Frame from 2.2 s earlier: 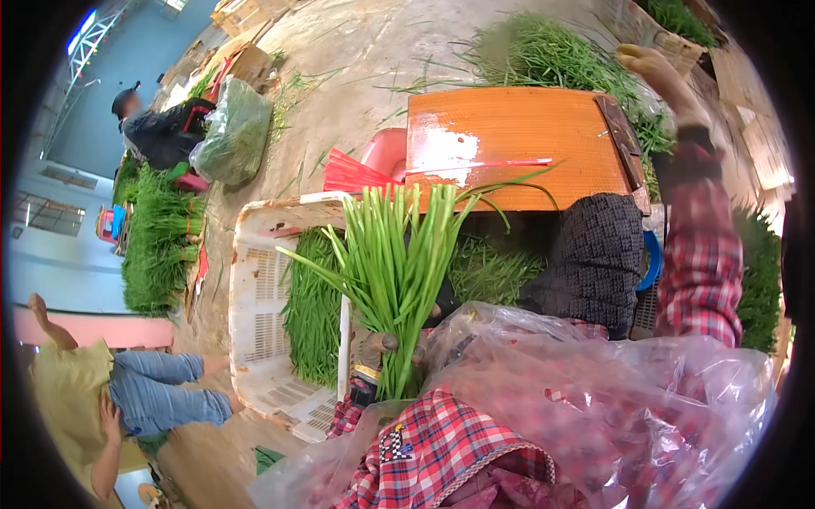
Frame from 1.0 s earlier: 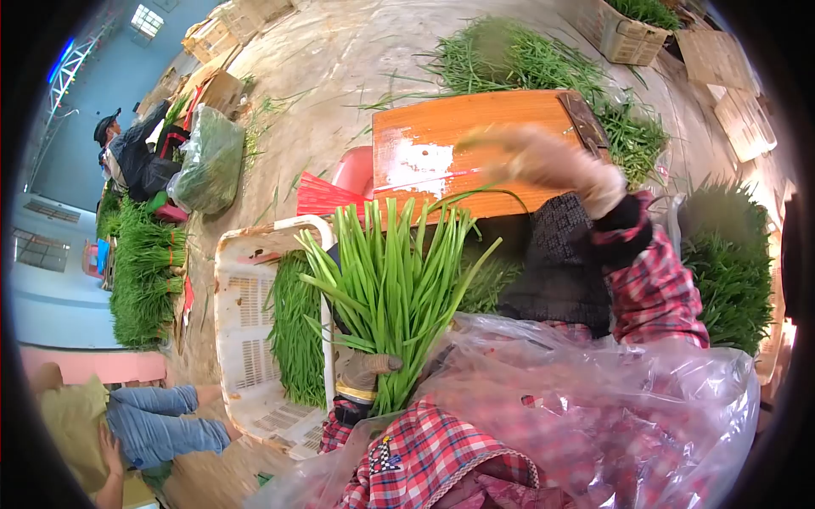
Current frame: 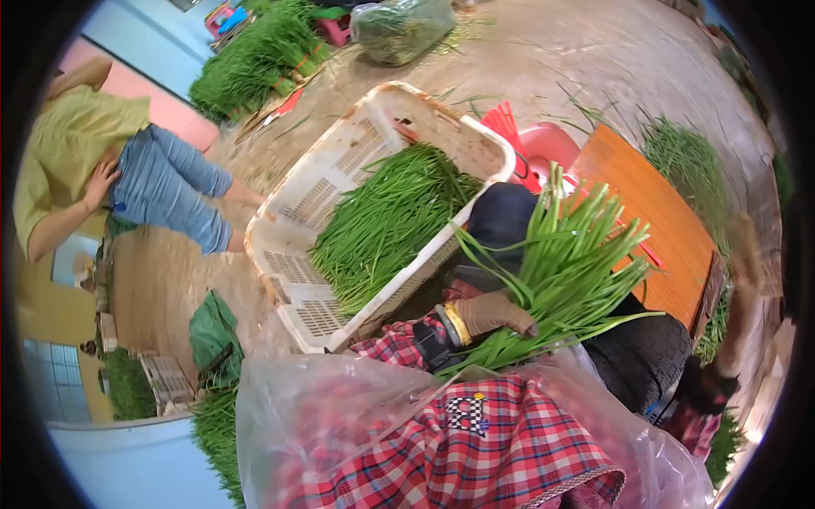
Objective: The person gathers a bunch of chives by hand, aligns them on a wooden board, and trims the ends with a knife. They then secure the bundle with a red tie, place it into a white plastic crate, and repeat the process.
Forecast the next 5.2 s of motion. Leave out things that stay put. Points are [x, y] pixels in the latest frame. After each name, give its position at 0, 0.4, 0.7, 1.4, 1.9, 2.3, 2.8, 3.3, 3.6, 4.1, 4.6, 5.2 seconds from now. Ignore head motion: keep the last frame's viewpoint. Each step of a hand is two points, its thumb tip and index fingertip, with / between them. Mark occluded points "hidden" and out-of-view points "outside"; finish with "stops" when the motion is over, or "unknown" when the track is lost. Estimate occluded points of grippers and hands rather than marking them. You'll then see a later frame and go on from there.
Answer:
bunch of green chives: [554, 286] [539, 277] [549, 285] [528, 269] [578, 276] [603, 295] [598, 312] [594, 311] [601, 309] [593, 318] [567, 294] [588, 313]
left hand: [524, 332]/[530, 333] [509, 333]/[520, 316] [516, 333]/[527, 313] [485, 319]/[504, 291] [539, 315]/[540, 278] [546, 315]/[571, 258] [548, 341]/[576, 291] [546, 347]/[577, 280] [588, 325]/[624, 256] [595, 306]/[626, 273] [592, 364]/[610, 351] [599, 270]/[603, 261]
right hand: [731, 255]/[735, 226] [624, 268]/[634, 251] [614, 278]/[626, 252] [736, 240]/[756, 236] [650, 303]/[623, 239] [666, 292]/[646, 251] [644, 283]/[641, 241] [647, 286]/[644, 236] [642, 279]/[649, 235] [632, 265]/[635, 257] [624, 256]/[628, 242] [648, 269]/[656, 241]

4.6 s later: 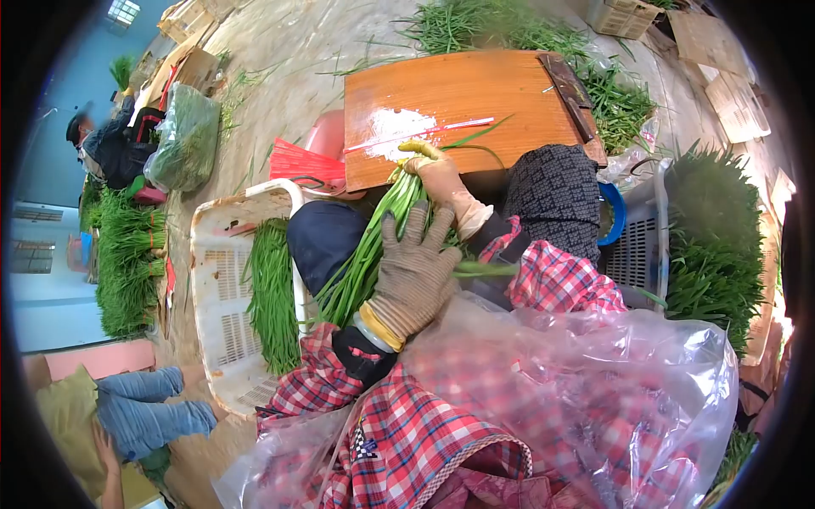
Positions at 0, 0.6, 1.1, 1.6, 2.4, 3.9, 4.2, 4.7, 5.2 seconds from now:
bunch of green chives: [369, 252] [387, 253] [396, 244] [443, 197] [252, 132] [227, 256] [238, 249] [237, 279] [251, 280]
left hand: [448, 279]/[452, 254] [363, 212]/[368, 199] [389, 195]/[404, 175] [435, 166]/[444, 142] [231, 441]/[263, 381] [255, 308]/[277, 268] [266, 305]/[293, 272] [247, 311]/[276, 283] [259, 299]/[271, 274]
right hand: [404, 164]/[398, 149] [396, 165]/[387, 134] [402, 175]/[388, 147] [440, 167]/[418, 143] outside [239, 234]/[222, 222] [231, 206]/[222, 199] [233, 274]/[215, 277] [259, 299]/[254, 298]

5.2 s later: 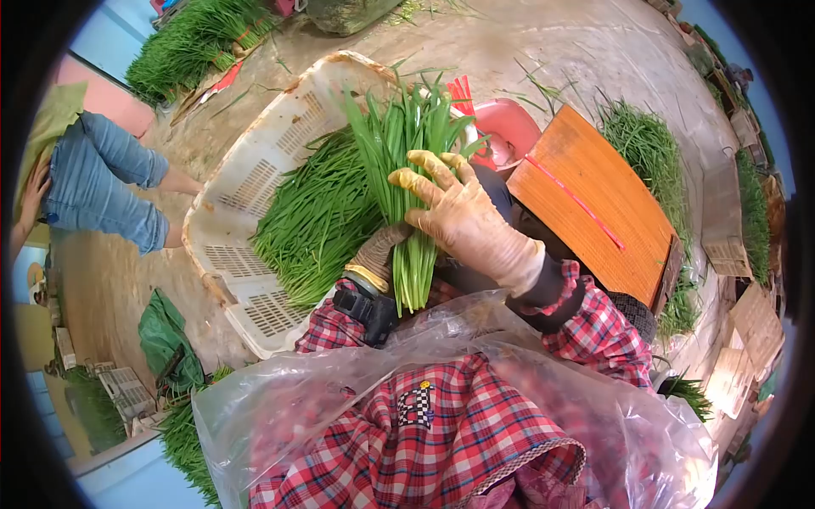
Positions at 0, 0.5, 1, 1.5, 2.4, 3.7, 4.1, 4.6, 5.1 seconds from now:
bunch of green chives: [407, 191] [406, 187] [414, 178] [416, 175] [592, 87] [558, 155] [575, 160] stops
left hand: [409, 220]/[425, 203] [411, 209]/[431, 204] [427, 202]/[440, 198] [419, 202]/[437, 195] [605, 118]/[601, 121] [556, 185]/[541, 155] [564, 194]/[560, 155] [564, 192]/[556, 152] [563, 193]/[557, 149]
right hand: [425, 228]/[418, 220] [593, 254]/[609, 220] [463, 279]/[450, 269] [621, 216]/[622, 191] [559, 224]/[570, 203] [580, 211]/[581, 202] [584, 228]/[582, 227] [692, 253]/[697, 244] [596, 231]/[600, 238]

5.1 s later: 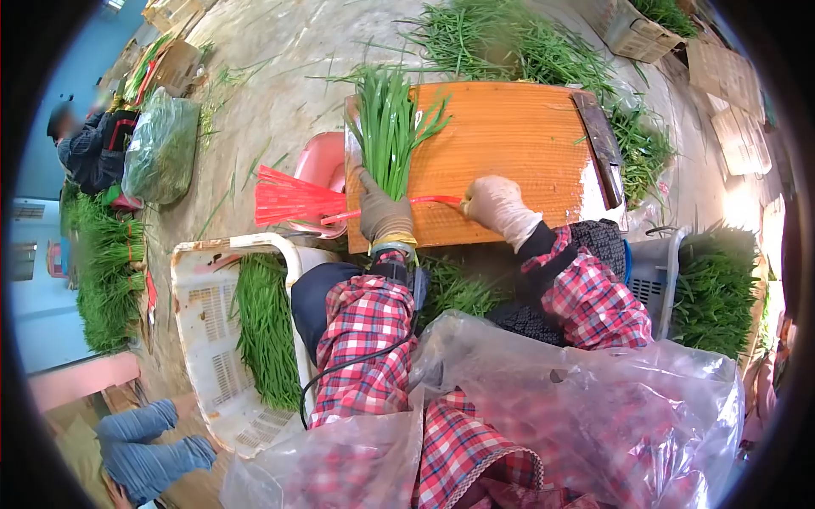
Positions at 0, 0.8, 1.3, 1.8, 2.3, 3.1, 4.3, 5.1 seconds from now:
bunch of green chives: [387, 153] [398, 162] [394, 168] [394, 168] [394, 168] [394, 167] [394, 168] [371, 177]
left hand: [402, 200]/[356, 171] [399, 189]/[346, 174] [261, 280]/[252, 255] [260, 416]/[252, 410] [292, 421]/[288, 415] [390, 277]/[392, 268] [406, 231]/[421, 235] [288, 447]/[285, 441]
right hand: [463, 206]/[478, 202] [474, 195]/[488, 214] [485, 176]/[496, 184] [468, 166]/[460, 159] [314, 367]/[303, 367] [406, 233]/[424, 226] [584, 129]/[568, 128] [295, 375]/[278, 374]

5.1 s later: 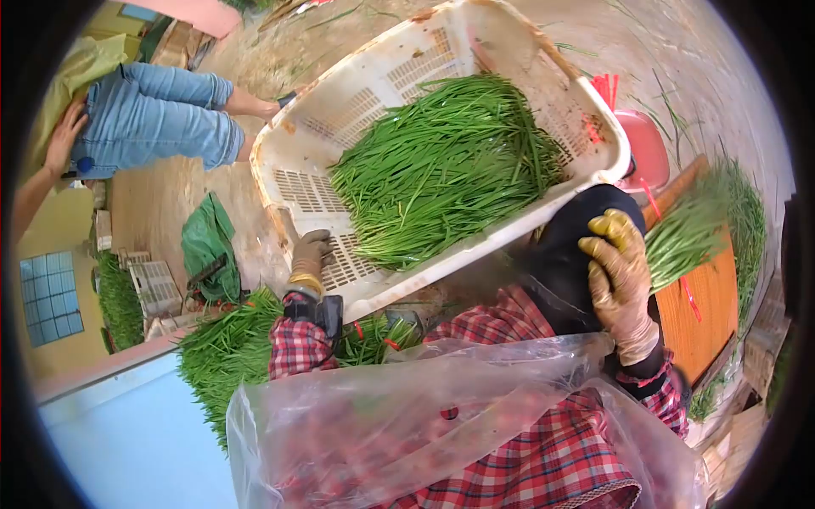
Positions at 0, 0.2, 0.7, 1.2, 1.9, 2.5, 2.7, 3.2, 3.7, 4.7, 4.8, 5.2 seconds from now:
bunch of green chives: hidden hidden hidden hidden [431, 222] [431, 234] [438, 235] [451, 220] [465, 197] [435, 217] stops
left hand: [327, 243]/[327, 233] [356, 232]/[358, 230] [413, 217]/[402, 217] [370, 216]/[368, 210] [388, 260]/[387, 241] [386, 263]/[383, 254] [397, 270]/[388, 253] [394, 259]/[393, 247] [426, 226]/[419, 212] [386, 261]/[381, 248] [387, 262]/[383, 248] [394, 268]/[384, 258]
right hand: [594, 266]/[589, 245] [564, 259]/[555, 243] [562, 253]/[557, 235] [564, 252]/[558, 235] [561, 247]/[556, 231] [563, 252]/[559, 235] stops

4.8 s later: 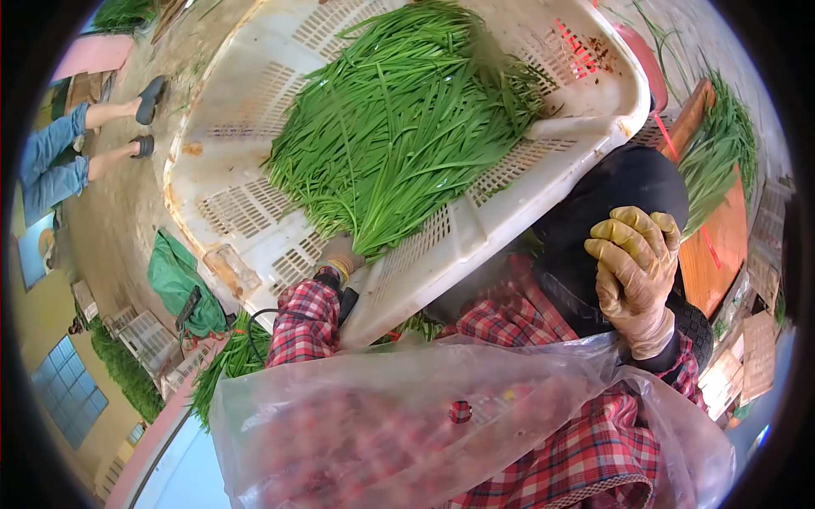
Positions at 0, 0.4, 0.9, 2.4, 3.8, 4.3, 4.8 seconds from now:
bunch of green chives: [401, 188] [405, 187] [411, 181] [518, 272] hidden [772, 334] [725, 440]
left hand: [362, 256]/[351, 239] [371, 260]/[357, 249] [366, 256]/[356, 243] [526, 343]/[531, 308] [748, 382]/[766, 364] [737, 339]/[747, 323] [726, 451]/[730, 422]
right hand: [601, 265]/[595, 244] [600, 265]/[596, 245] [603, 266]/[601, 248] [578, 384]/[600, 311] unknown

